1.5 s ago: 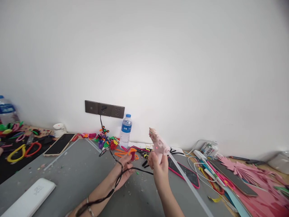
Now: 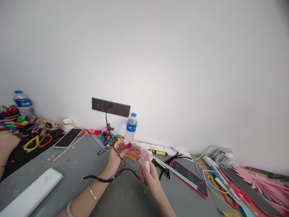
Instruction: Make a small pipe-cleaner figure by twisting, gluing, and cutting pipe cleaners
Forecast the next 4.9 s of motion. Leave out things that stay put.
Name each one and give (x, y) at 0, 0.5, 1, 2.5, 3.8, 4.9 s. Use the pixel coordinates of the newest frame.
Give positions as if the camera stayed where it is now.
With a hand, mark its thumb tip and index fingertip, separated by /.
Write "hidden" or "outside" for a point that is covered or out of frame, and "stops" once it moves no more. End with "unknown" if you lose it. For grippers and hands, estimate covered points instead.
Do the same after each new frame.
pink hot glue gun: (144, 154) (143, 155) (144, 155) (145, 155) hidden (79, 156)

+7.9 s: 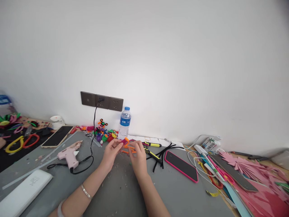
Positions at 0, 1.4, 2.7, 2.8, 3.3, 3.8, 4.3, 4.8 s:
magenta and orange pipe-cleaner figure: (125, 141) (128, 151) (134, 169) (135, 169) (135, 170) (135, 171) (135, 169) (135, 168)
left hand: (124, 143)/(122, 143) (127, 149)/(126, 150) (131, 169)/(133, 168) (131, 170)/(133, 169) (132, 171)/(133, 170) (131, 170)/(131, 169) stops
right hand: (131, 148)/(128, 145) (134, 150)/(133, 152) (135, 164)/(135, 166) (135, 165)/(136, 166) (134, 165)/(136, 167) (135, 166)/(137, 167) (135, 164)/(137, 166) (135, 165)/(139, 164)

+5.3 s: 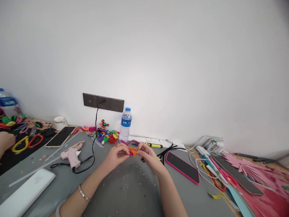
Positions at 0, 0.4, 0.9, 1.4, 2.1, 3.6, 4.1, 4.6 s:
magenta and orange pipe-cleaner figure: (133, 153) (129, 145) (128, 144) (129, 145) (128, 146) stops
left hand: (129, 155)/(129, 157) (125, 150)/(126, 150) (124, 148)/(123, 148) (125, 149)/(124, 149) stops
right hand: (138, 151)/(140, 151) (130, 148)/(129, 149) (127, 149)/(128, 152) (129, 148)/(129, 150) (129, 148)/(131, 151) (131, 148)/(132, 146) (131, 146)/(135, 143) (131, 146)/(135, 143)

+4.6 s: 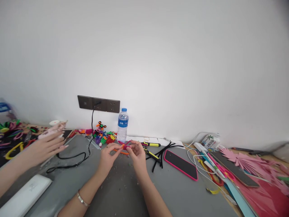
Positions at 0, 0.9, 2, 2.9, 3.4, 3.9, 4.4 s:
left hand: (121, 148)/(122, 149) (121, 148)/(121, 149) (121, 148)/(121, 149) (120, 148)/(113, 154) (119, 148)/(115, 155) stops
right hand: (128, 147)/(132, 143) (128, 147)/(131, 150) (128, 147)/(131, 150) (129, 147)/(131, 149) (125, 151)/(126, 150) stops

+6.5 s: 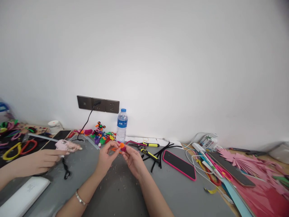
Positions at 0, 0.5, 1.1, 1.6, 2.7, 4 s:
left hand: (119, 148)/(117, 149) (119, 148)/(117, 149) (119, 148)/(117, 149) (119, 148)/(118, 150) (120, 148)/(117, 147) (121, 148)/(116, 141)

